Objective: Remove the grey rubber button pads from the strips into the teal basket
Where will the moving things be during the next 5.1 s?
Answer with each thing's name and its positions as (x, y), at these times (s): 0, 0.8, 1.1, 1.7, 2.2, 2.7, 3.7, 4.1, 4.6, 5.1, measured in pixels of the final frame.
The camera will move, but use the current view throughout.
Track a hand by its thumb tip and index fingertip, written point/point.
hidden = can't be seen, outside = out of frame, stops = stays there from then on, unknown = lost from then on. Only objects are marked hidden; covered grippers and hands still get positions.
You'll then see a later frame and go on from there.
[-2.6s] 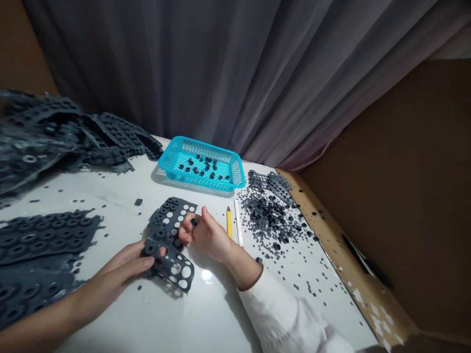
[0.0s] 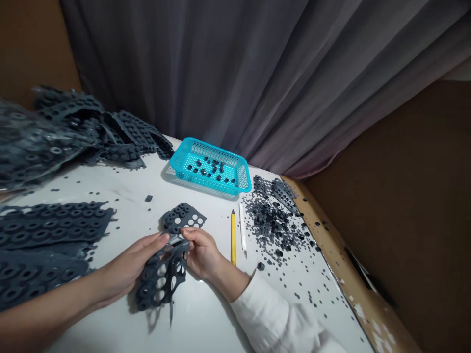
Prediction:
grey perforated rubber strip: (169, 255) (173, 254) (171, 259) (173, 263) (174, 262) (174, 258) (175, 259) (173, 263) (167, 272) (169, 267)
left hand: (177, 234)/(181, 240) (168, 242)/(166, 247) (168, 241)/(164, 248) (174, 242)/(177, 237) (173, 243)/(173, 237) (172, 240)/(171, 238) (172, 243)/(172, 237) (174, 247)/(171, 237) (179, 253)/(173, 264) (177, 236)/(176, 243)
right hand: (182, 235)/(192, 241) (198, 215)/(196, 233) (204, 208)/(201, 227) (228, 171)/(227, 172) (220, 169)/(218, 170) (225, 162)/(216, 168) (216, 178)/(199, 195) (195, 205)/(201, 204) (168, 255)/(184, 256) (171, 235)/(184, 245)

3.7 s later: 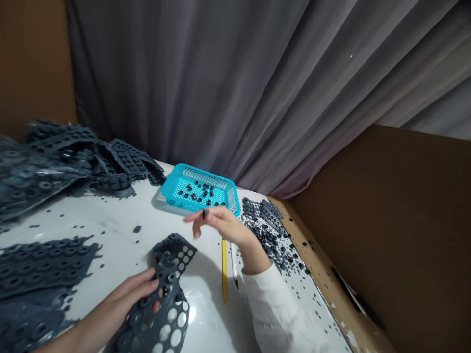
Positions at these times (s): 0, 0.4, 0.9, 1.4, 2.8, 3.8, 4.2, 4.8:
grey perforated rubber strip: (163, 296) (162, 301) (157, 313) (158, 307) (159, 293) (157, 303) (149, 314) (156, 305)
left hand: (162, 278)/(161, 270) (164, 283)/(160, 270) (169, 290)/(163, 303) (168, 270)/(166, 277) (152, 264)/(160, 270) (144, 282)/(153, 279) (164, 281)/(148, 292) (169, 266)/(150, 288)
right hand: (207, 210)/(191, 225) (187, 234)/(192, 232) (158, 292)/(174, 292) (161, 270)/(174, 279) (195, 236)/(182, 262) (155, 284)/(170, 282) (160, 283)/(172, 288) (174, 260)/(172, 267)

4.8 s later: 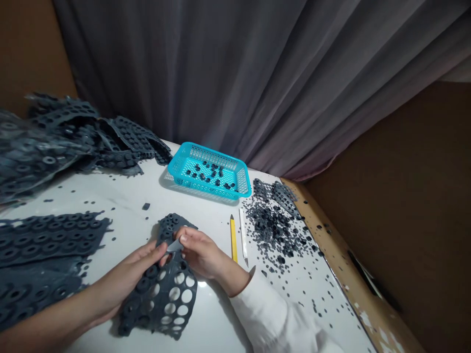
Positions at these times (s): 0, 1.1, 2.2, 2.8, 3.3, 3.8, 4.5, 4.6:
grey perforated rubber strip: (165, 279) (162, 280) (169, 273) (172, 272) (171, 274) (169, 280) (159, 280) (150, 288)
left hand: (175, 244)/(159, 263) (176, 240)/(179, 246) (165, 238)/(169, 242) (170, 239)/(170, 247) (173, 241)/(173, 247) (176, 251)/(174, 260) (164, 243)/(160, 244) (168, 245)/(161, 249)
right hand: (180, 238)/(180, 245) (172, 244)/(180, 250) (210, 207)/(202, 229) (238, 191)/(241, 179) (181, 240)/(182, 235) (168, 257)/(186, 262) (201, 219)/(203, 235) (199, 219)/(202, 237)

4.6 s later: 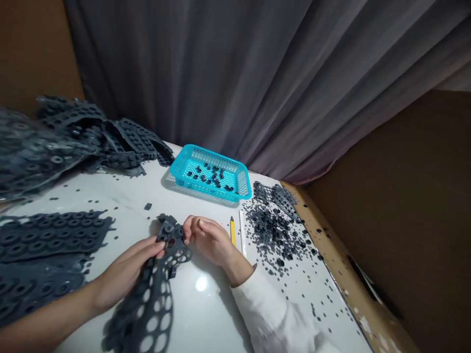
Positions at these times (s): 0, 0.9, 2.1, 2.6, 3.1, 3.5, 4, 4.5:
grey perforated rubber strip: (152, 286) (153, 284) (147, 292) (150, 291) (148, 291) (148, 298) (143, 302) (142, 293)
left hand: (170, 244)/(163, 249) (165, 240)/(162, 254) (171, 240)/(159, 264) (167, 237)/(158, 258) (165, 237)/(170, 243) (165, 244)/(172, 249) (172, 239)/(156, 266) (168, 239)/(167, 256)
right hand: (201, 219)/(203, 237) (191, 226)/(187, 246) (176, 239)/(184, 248) (191, 223)/(191, 239) (189, 224)/(185, 239) (165, 252)/(178, 257) (178, 239)/(182, 246) (203, 212)/(205, 229)

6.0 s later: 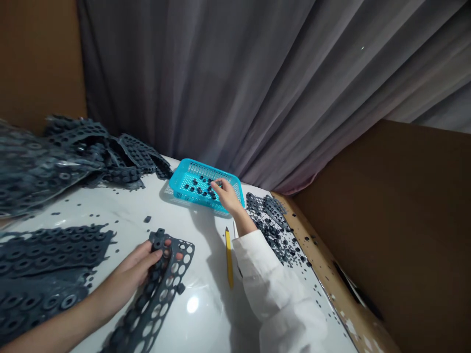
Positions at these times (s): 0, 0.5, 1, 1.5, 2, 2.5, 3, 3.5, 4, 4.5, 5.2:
grey perforated rubber strip: (156, 292) (162, 296) (157, 301) (154, 308) (153, 303) (163, 299) (162, 298) (159, 301) (158, 303) (160, 305) (163, 308)
left hand: (170, 252)/(169, 243) (166, 262)/(174, 247) (167, 252)/(159, 270) (168, 259)/(157, 277) (163, 246)/(159, 259) (161, 246)/(152, 265) (162, 248)/(167, 245) (166, 245)/(164, 244) (170, 250)/(171, 254) (162, 246)/(162, 254) (163, 250)/(160, 255)
right hand: (209, 184)/(212, 186) (181, 222)/(178, 218) (164, 258)/(168, 251) (158, 271)/(169, 277) (172, 239)/(178, 250) (192, 220)/(189, 242) (195, 218)/(190, 247) (190, 225)/(191, 250) (162, 250)/(173, 260) (166, 246)/(179, 259) (187, 218)/(192, 240)

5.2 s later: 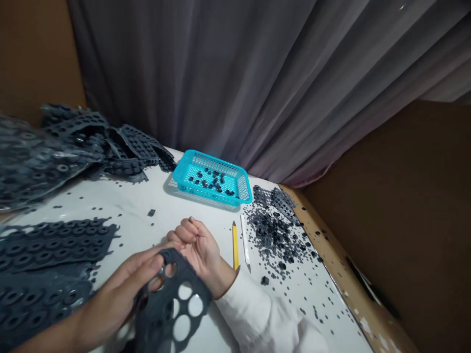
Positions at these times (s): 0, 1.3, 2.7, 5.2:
grey perforated rubber strip: (168, 306) hidden (175, 305) (175, 280)
right hand: (193, 211)/(198, 234) (238, 189)/(237, 190) (181, 252)/(171, 243) (223, 215)/(220, 235)

